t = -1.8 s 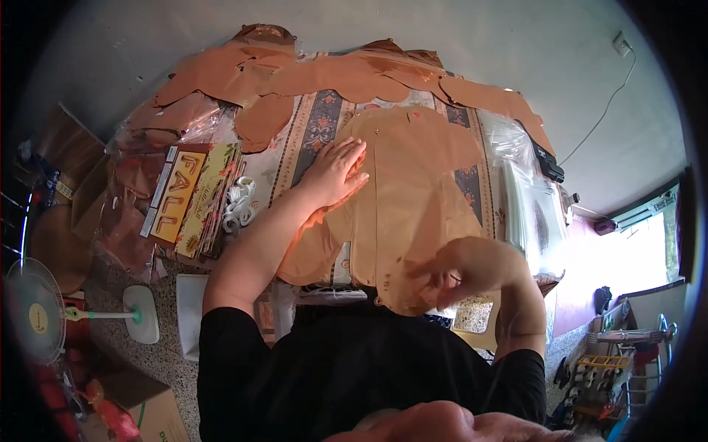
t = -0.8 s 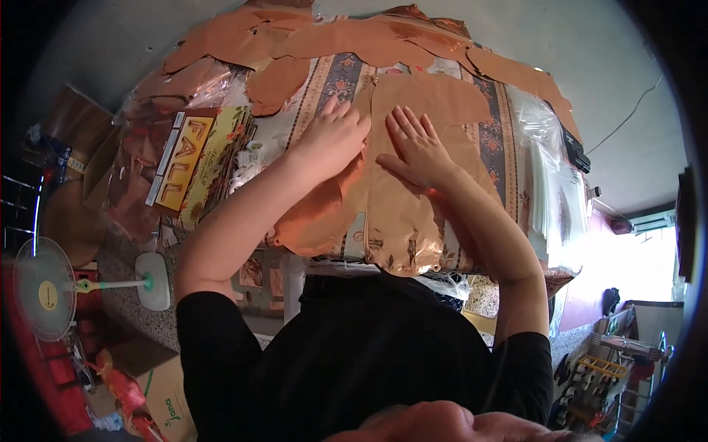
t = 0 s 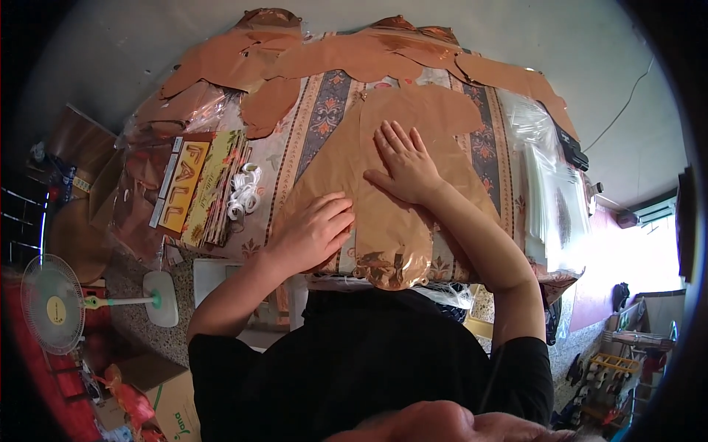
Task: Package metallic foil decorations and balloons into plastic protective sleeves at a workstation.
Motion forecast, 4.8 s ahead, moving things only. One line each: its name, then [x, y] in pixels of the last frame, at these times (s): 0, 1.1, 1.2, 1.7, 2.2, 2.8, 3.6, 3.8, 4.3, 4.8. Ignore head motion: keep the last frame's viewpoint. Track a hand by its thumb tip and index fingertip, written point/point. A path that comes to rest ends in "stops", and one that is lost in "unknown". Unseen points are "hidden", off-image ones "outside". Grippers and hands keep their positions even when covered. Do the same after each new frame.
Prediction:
gold foil letter balloon: hidden [387, 190] [389, 188] [402, 184] [407, 185] [407, 186] [389, 184] [388, 183] [387, 183] [385, 188]

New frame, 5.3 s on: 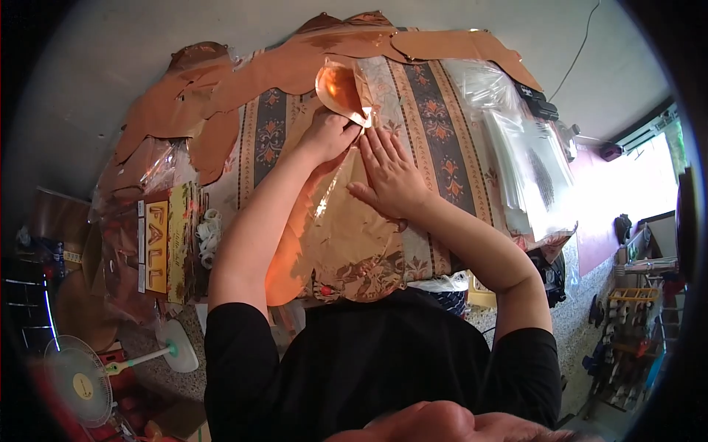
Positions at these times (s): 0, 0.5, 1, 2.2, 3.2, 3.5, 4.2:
gold foil letter balloon: [343, 193] [339, 191] [342, 187] [329, 207] [355, 188] stops
left hand: [357, 124]/[358, 120] [355, 109]/[358, 100] [366, 106]/[369, 88] [274, 281]/[266, 281] [326, 197]/[312, 164] [349, 213]/[335, 161] [344, 209]/[332, 155]

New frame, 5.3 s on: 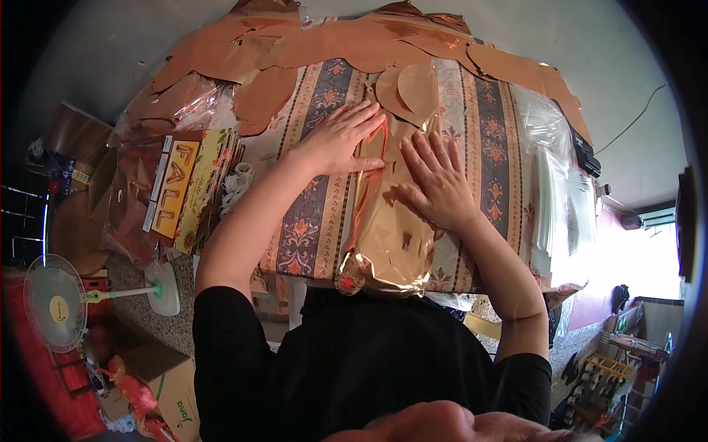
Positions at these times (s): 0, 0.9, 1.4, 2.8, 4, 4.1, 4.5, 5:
gold foil letter balloon: [395, 182] [395, 183] [397, 180] [394, 206] [389, 151] [390, 151] [389, 150] [383, 148]
left hand: [380, 163]/[382, 111] [390, 212]/[392, 150] [383, 143]/[382, 104] [370, 242]/[384, 235] [372, 178]/[372, 173] [365, 178]/[364, 167] [359, 212]/[368, 192] [360, 210]/[366, 192]

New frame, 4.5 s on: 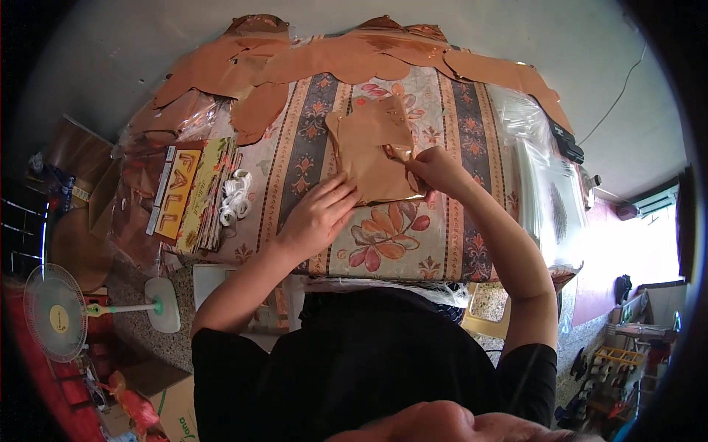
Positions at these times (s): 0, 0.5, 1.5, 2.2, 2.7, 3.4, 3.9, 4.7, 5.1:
left hand: [349, 210]/[356, 192] [350, 210]/[355, 193] [350, 185]/[338, 152] [357, 198]/[341, 150] [358, 195]/[344, 149] [358, 197]/[348, 158] [348, 183]/[336, 141] [350, 186]/[350, 160] [354, 198]/[358, 167]
right hand: [406, 163]/[415, 180] [408, 176]/[406, 152] unknown

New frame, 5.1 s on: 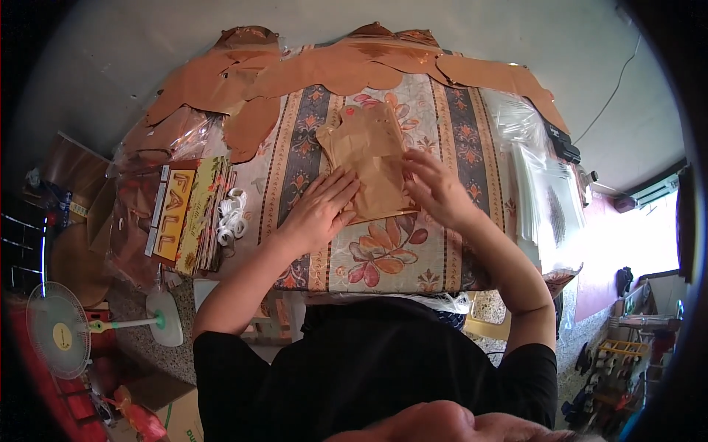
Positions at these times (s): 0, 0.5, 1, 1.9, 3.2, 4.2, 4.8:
gold foil letter balloon: [366, 164] [367, 162] [368, 163] [372, 164] [379, 176] [377, 187] [378, 202]
left hand: [352, 212]/[355, 180] [350, 211]/[356, 180] [350, 212]/[358, 178] [333, 188]/[337, 167] [341, 170]/[342, 171] [347, 174]/[341, 178] [349, 180]/[346, 177]
right hand: [404, 195]/[398, 162] [410, 189]/[407, 158] [397, 152]/[404, 152] [395, 154]/[401, 151] [400, 164]/[404, 163] [400, 173]/[400, 167] [405, 174]/[405, 166]

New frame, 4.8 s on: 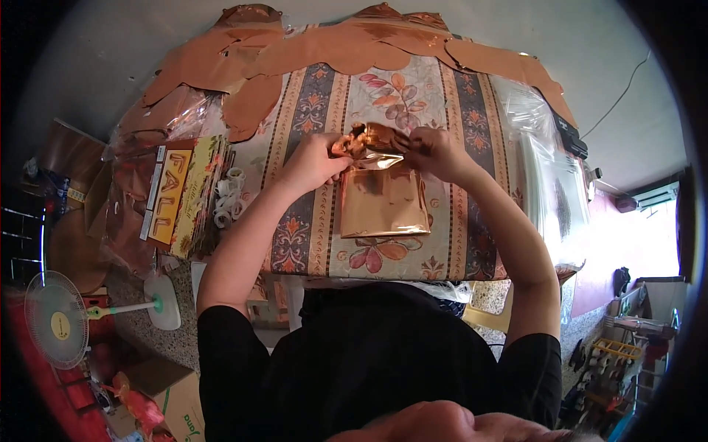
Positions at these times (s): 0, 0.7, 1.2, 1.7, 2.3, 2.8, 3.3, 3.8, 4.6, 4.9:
gold foil letter balloon: [382, 186] [384, 207] [387, 209] [381, 211] [385, 211] [382, 212] [381, 212] [380, 212] [381, 213] [373, 214]
left hand: [351, 161]/[349, 159] [361, 217]/[370, 182] [361, 221]/[365, 198] [360, 222]/[365, 199] [363, 229]/[367, 202] [363, 222]/[371, 195] [365, 218]/[370, 204] [367, 225]/[367, 219] [360, 245]/[367, 218] [364, 246]/[372, 220]
right hand: [410, 157]/[410, 150] [418, 187]/[415, 179] [438, 174]/[431, 160] [392, 210]/[391, 167] [402, 193]/[396, 159] [396, 205]/[394, 165] [387, 237]/[393, 167] [398, 209]/[393, 170] [434, 163]/[424, 143] [384, 209]/[384, 170]

